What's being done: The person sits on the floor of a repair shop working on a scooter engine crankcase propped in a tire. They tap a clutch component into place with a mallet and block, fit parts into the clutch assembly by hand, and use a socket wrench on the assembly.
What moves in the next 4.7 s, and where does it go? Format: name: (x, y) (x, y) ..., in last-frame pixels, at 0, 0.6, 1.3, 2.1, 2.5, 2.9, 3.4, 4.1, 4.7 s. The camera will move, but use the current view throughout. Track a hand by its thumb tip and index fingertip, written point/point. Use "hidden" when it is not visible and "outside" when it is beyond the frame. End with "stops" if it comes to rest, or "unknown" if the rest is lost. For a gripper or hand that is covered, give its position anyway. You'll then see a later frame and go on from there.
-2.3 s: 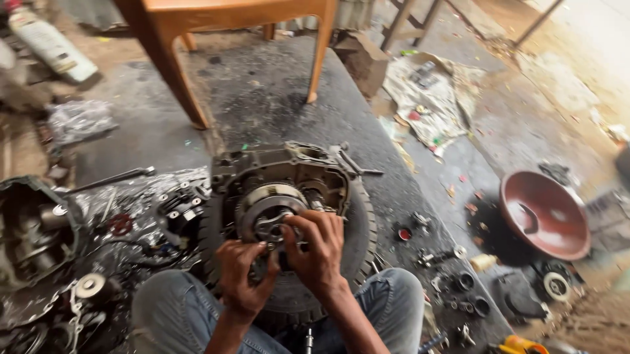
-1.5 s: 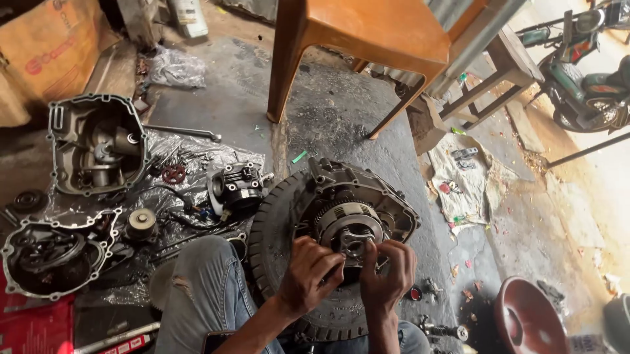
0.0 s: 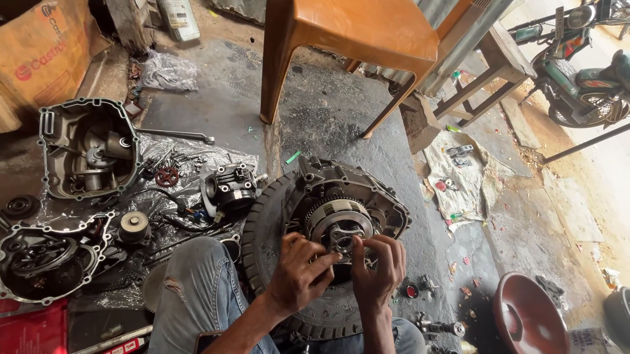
left hand: (335, 271)/(336, 258) (354, 289)/(349, 251) (355, 291)/(360, 257) (333, 267)/(333, 255) (329, 262)/(336, 254) (332, 259)/(337, 247) (336, 264)/(338, 251) (328, 246)/(340, 224) (331, 241)/(343, 222)
right hand: (357, 238)/(366, 239) (354, 245)/(362, 240) (356, 252)/(367, 236) (358, 241)/(366, 236) stops

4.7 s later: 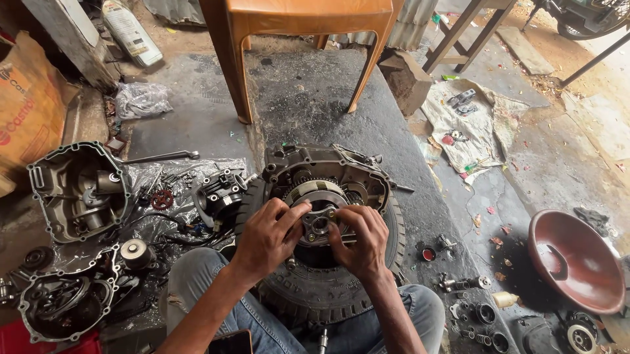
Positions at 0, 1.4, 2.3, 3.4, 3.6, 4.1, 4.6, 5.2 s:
clutch plate bolt: hidden hidden hidden hidden hidden (305, 291) (282, 284) (268, 276)
left hand: (302, 226)/(307, 205) (311, 241)/(312, 231) (309, 236)/(309, 227) (326, 306)/(338, 307) (332, 307)/(337, 303) (316, 294)/(328, 284) (287, 288)/(302, 274) (281, 281)/(288, 269)
right hand: (332, 221)/(336, 215) (344, 215)/(353, 213) (396, 228)/(398, 230) (351, 287)/(348, 273) (344, 246)/(345, 232) (331, 235)/(333, 227) (330, 232)/(335, 224) (330, 233)/(338, 226)

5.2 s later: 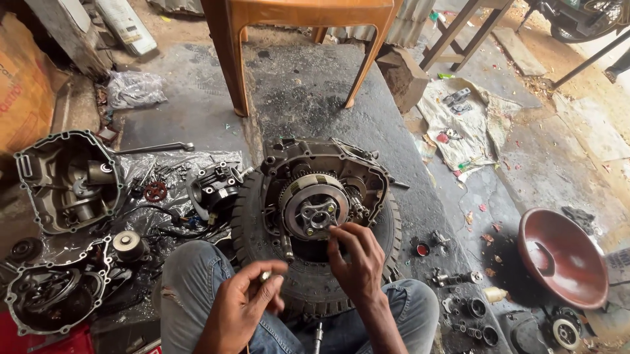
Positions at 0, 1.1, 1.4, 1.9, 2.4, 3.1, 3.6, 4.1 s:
clutch plate bolt: (264, 276) (299, 211) hidden hidden hidden hidden hidden (311, 205)
left hand: (277, 281)/(284, 269) (300, 218)/(294, 208) (282, 215)/(278, 208) (276, 217)/(272, 207) (315, 219)/(308, 206) (309, 217)/(311, 201) (306, 218)/(310, 204) (303, 217)/(308, 201)

